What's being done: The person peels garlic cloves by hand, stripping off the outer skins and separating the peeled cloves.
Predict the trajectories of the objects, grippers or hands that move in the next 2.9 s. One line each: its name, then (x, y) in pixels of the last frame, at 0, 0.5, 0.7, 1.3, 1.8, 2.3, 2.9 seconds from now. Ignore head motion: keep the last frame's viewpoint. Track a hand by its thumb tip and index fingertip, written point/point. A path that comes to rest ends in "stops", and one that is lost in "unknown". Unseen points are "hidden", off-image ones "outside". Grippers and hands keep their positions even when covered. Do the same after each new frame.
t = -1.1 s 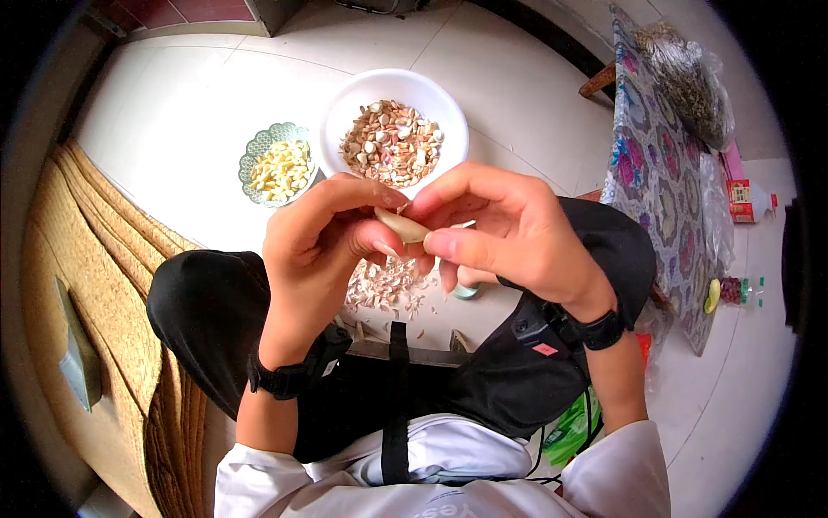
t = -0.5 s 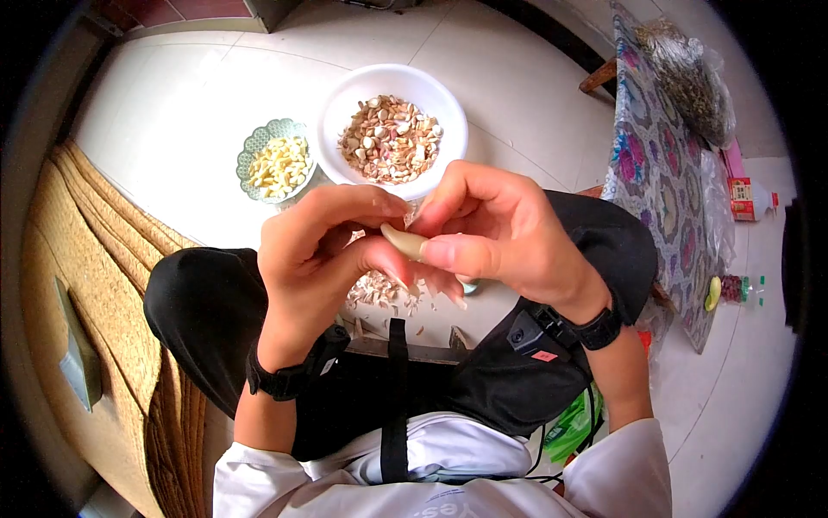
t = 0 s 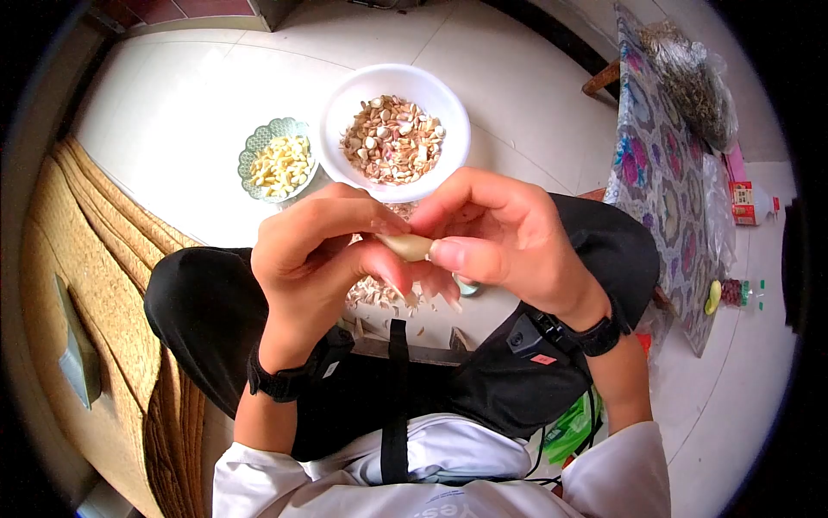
pale yellow garlic clove: (406, 246) (393, 235) (402, 236) (410, 237) (401, 190) hidden hidden
left hand: (402, 249)/(387, 216) (391, 233)/(376, 209) (396, 224)/(382, 205) (404, 225)/(393, 207) (382, 196)/(376, 172) (317, 221)/(314, 226) (285, 206)/(289, 217)
right hand: (440, 247)/(421, 233) (442, 235)/(436, 209) (445, 231)/(431, 210) (459, 218)/(457, 211) (436, 261)/(434, 234) (416, 264)/(432, 250) (406, 223)/(414, 228)

